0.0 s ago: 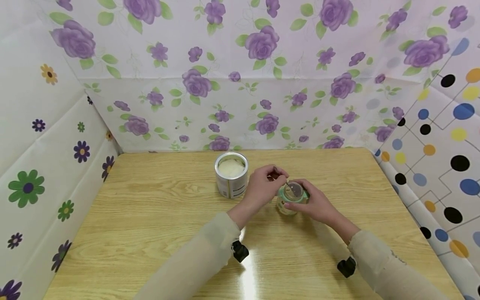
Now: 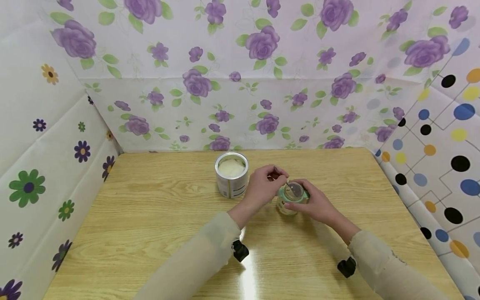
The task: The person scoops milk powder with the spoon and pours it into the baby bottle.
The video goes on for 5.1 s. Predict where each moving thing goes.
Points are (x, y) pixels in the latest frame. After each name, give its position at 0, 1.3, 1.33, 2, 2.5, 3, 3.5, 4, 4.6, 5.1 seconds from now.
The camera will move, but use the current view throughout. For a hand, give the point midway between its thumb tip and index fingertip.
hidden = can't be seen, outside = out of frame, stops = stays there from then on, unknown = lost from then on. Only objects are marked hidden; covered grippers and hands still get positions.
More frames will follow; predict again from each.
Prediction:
metal measuring spoon with brown handle: (285, 182) (281, 172) (281, 172) (237, 144) (216, 146) (219, 154) (221, 159) (221, 163) stops
left hand: (282, 176) (277, 165) (275, 164) (232, 137) (212, 141) (216, 148) (219, 155) (219, 159) (217, 161) (213, 159)
right hand: (284, 192) (284, 191) (284, 190) (256, 166) (237, 159) (235, 164) (235, 166) (231, 167) stops

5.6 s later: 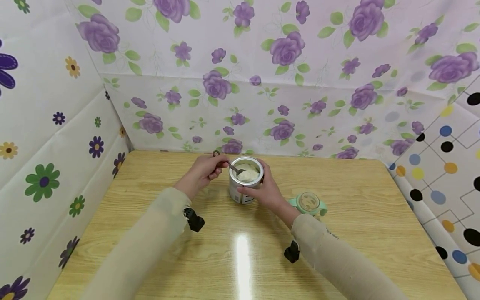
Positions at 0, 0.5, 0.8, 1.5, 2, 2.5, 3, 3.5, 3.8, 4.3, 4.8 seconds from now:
metal measuring spoon with brown handle: (232, 167) (233, 165) (233, 164) (231, 163) (231, 165) (232, 165) (231, 164) (231, 163) (233, 160) (244, 155) (266, 158)
left hand: (226, 160) (227, 158) (227, 158) (226, 158) (225, 159) (225, 158) (224, 157) (223, 155) (225, 152) (234, 146) (256, 149)
right hand: (246, 172) (246, 172) (245, 172) (246, 172) (245, 172) (246, 172) (246, 172) (248, 171) (253, 167) (275, 162) (307, 177)

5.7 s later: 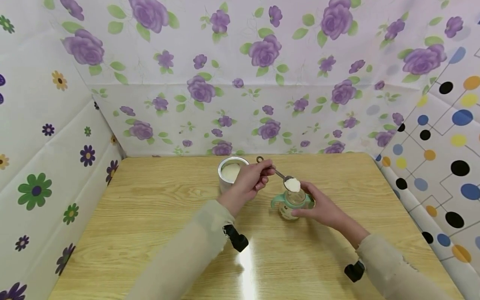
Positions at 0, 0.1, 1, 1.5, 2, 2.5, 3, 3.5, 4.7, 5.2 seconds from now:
metal measuring spoon with brown handle: (278, 173) (280, 175) (285, 182) (287, 184) (288, 186) (286, 184) (285, 185) (286, 179) (228, 158) (220, 166)
left hand: (269, 164) (272, 166) (279, 173) (283, 176) (284, 180) (283, 178) (283, 181) (283, 174) (220, 152) (212, 162)

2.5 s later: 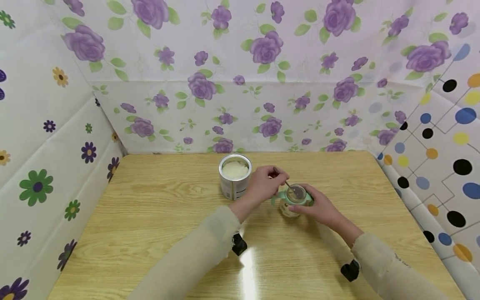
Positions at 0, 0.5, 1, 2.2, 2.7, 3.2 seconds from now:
metal measuring spoon with brown handle: (287, 182) (286, 183) (287, 178) (229, 155) (221, 164) (220, 165)
left hand: (284, 176) (284, 179) (284, 172) (220, 150) (213, 159) (214, 161)

